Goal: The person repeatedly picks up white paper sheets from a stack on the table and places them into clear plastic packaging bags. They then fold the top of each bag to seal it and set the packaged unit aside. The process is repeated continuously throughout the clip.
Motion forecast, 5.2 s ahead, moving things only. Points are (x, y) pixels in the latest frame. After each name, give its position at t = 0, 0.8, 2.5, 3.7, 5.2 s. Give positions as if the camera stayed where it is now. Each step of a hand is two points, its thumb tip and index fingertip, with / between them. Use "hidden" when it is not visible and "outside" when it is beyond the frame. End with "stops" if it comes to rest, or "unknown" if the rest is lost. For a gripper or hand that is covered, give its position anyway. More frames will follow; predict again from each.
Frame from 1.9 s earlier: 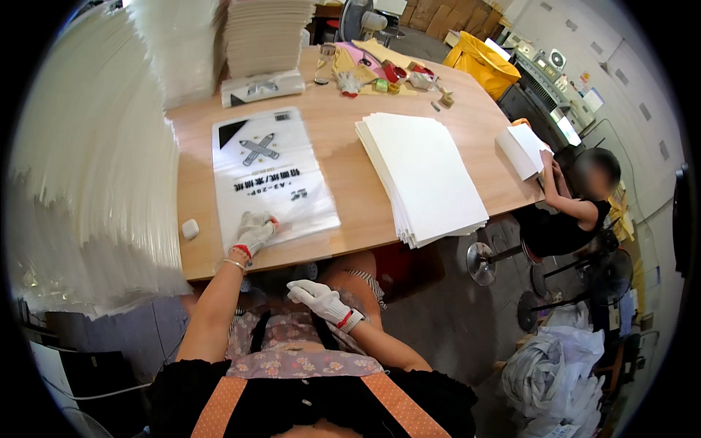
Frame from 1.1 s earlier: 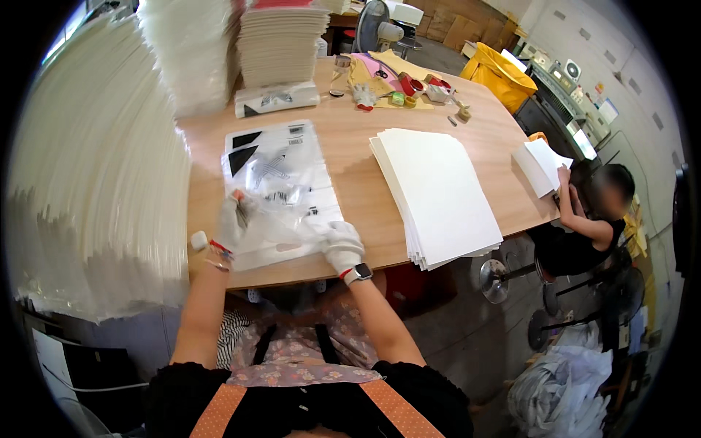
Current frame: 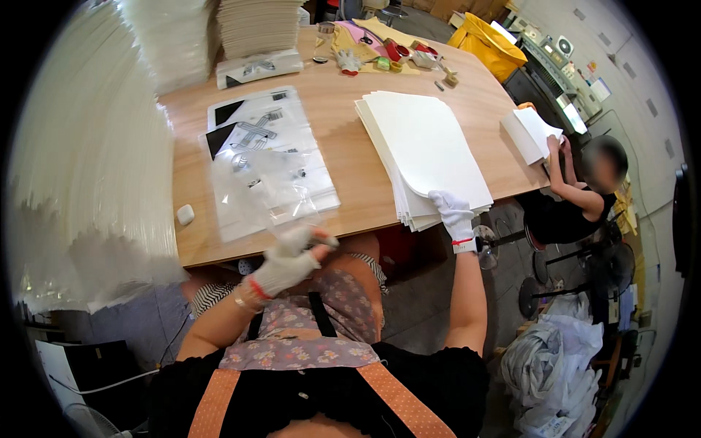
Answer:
clear printed plastic bag: (261, 181) (261, 181) (284, 251) hidden hidden
bunch of white paper sheets: (429, 151) (377, 201) (285, 258) hidden hidden
clear printed plastic bag: (257, 103) (257, 103) (257, 103) (257, 103) (266, 168)
left hand: (326, 251)/(328, 235) (343, 283)/(342, 262) (257, 339)/(260, 327) unknown
right hand: (430, 195)/(430, 195) (361, 254)/(366, 241) (350, 330)/(336, 317) unknown

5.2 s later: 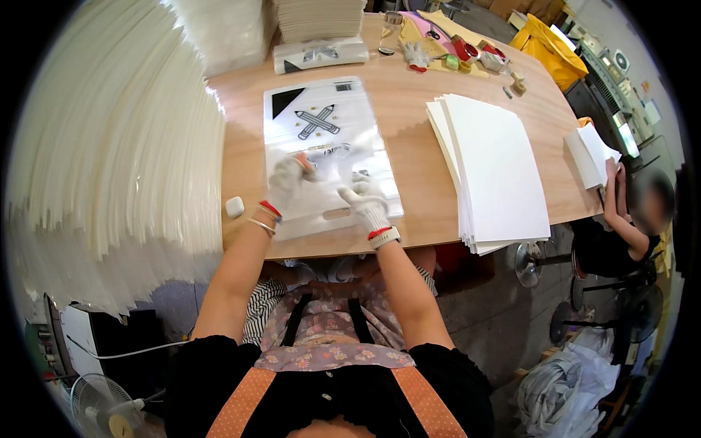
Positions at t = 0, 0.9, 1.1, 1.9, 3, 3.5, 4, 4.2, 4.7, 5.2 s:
clear printed plastic bag: (326, 162) (322, 178) (317, 175) (317, 175) (339, 158) (342, 182) (342, 232) (342, 243) (81, 260) hidden
bunch of white paper sheets: (498, 170) (500, 173) (497, 171) (449, 234) (357, 225) (343, 250) (339, 226) (339, 240) (70, 256) hidden
left hand: (302, 162)/(305, 169) (309, 198)/(301, 165) (336, 226)/(341, 203) (407, 305)/(405, 257) (379, 234)/(376, 226) (281, 257)/(277, 242) (272, 321)/(276, 319) (298, 305)/(305, 305) unknown
right hand: (346, 193)/(351, 188) (472, 239)/(495, 210) (482, 223)/(500, 198) (444, 284)/(438, 265) (407, 218)/(424, 200) (399, 256)/(410, 232) (408, 320)/(407, 300) (423, 294)/(419, 282) (273, 124)/(265, 72) unknown

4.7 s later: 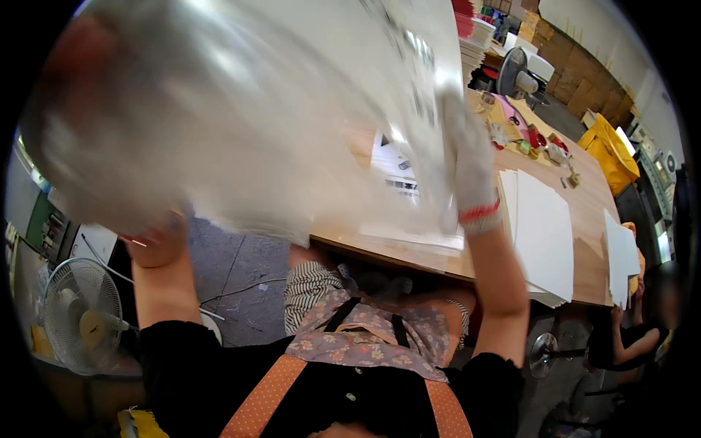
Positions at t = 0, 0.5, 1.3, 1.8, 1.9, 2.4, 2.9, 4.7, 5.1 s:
clear printed plastic bag: (274, 120) (171, 49) hidden hidden hidden hidden hidden hidden hidden
bunch of white paper sheets: (274, 109) (170, 54) hidden hidden hidden hidden hidden hidden hidden
clear printed plastic bag: (400, 181) (400, 181) (418, 181) (424, 173) (425, 171) (424, 171) (421, 182) (403, 193) (407, 196)
bunch of white paper sheets: (543, 235) (543, 235) (543, 235) (543, 235) (543, 235) (543, 235) (543, 235) (485, 265) (500, 235)
left hand: (253, 145)/(264, 107) (91, 136)/(94, 133) (408, 226)/(405, 226) (394, 168)/(396, 174) (394, 160)/(395, 163) (418, 187)/(420, 185) (410, 208)/(414, 208) (446, 309)/(457, 283) (426, 166)/(428, 162)
right hand: (450, 118)/(444, 96) outside (443, 275)/(433, 275) (423, 218)/(428, 223) (434, 223)/(440, 225) (428, 203)/(426, 201) (412, 213)/(416, 203) (473, 293)/(476, 283) (481, 293)/(488, 282)

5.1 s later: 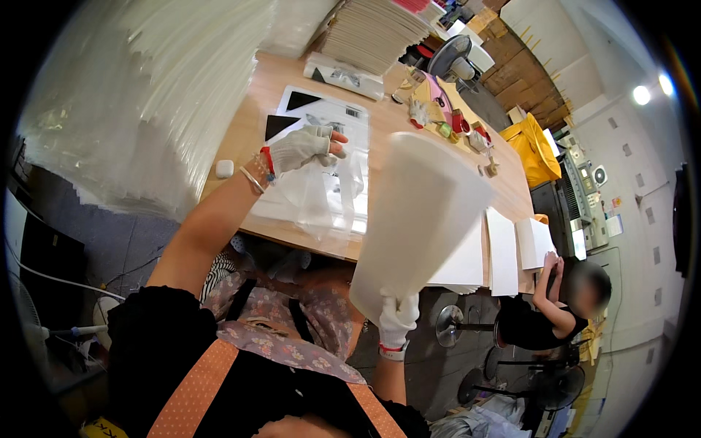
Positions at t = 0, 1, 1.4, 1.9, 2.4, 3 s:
clear printed plastic bag: (312, 175) (326, 186) (305, 249) (328, 217) (94, 24) hidden
bunch of white paper sheets: (411, 224) (303, 247) (306, 252) (327, 219) (145, 5) hidden
left hand: (339, 147)/(341, 141) (249, 228)/(243, 212) (242, 303)/(234, 298) (301, 249)/(304, 251) unknown
right hand: (388, 289)/(397, 279) (353, 269)/(369, 255) (333, 333)/(337, 314) (347, 280)/(343, 273) outside (313, 55)/(248, 70)

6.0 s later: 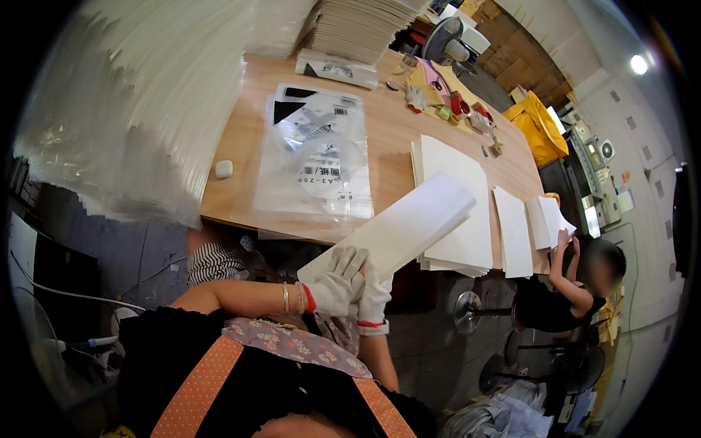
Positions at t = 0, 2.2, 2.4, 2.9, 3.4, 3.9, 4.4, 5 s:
clear printed plastic bag: (307, 162) (311, 191) (307, 94) hidden hidden hidden hidden hidden
bunch of white paper sheets: (396, 232) (302, 207) (45, 193) hidden hidden hidden hidden hidden
clear printed plastic bag: (323, 96) (323, 96) (323, 96) (323, 96) (323, 96) (314, 162) stops
left hand: (357, 297)/(366, 260) (315, 214)/(314, 210) (309, 241)/(311, 226) unknown
right hand: (375, 267)/(378, 256) (344, 259)/(344, 246) (345, 208)/(336, 190) unknown

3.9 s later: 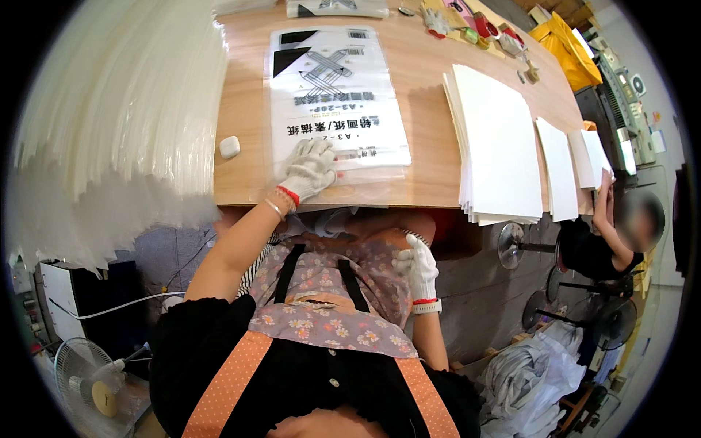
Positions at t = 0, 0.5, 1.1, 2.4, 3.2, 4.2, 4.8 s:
clear printed plastic bag: (331, 118) (339, 116) (335, 111) (329, 118) (329, 118) (350, 103) (342, 202)
bunch of white paper sheets: (498, 142) (498, 142) (498, 142) (510, 146) (448, 197) (351, 191) (339, 208)
left hand: (337, 169)/(332, 154) (338, 188)/(332, 183) (340, 160)/(333, 161) (372, 197)/(385, 182) (401, 254)/(406, 221) (356, 193)/(366, 183) (275, 286)/(276, 267)
right hand: (417, 245)/(407, 239) (386, 224)/(377, 218) (342, 160)/(334, 155) (492, 184)/(497, 176) (421, 236)/(428, 222) (405, 169)/(421, 161) (390, 281)/(398, 255)

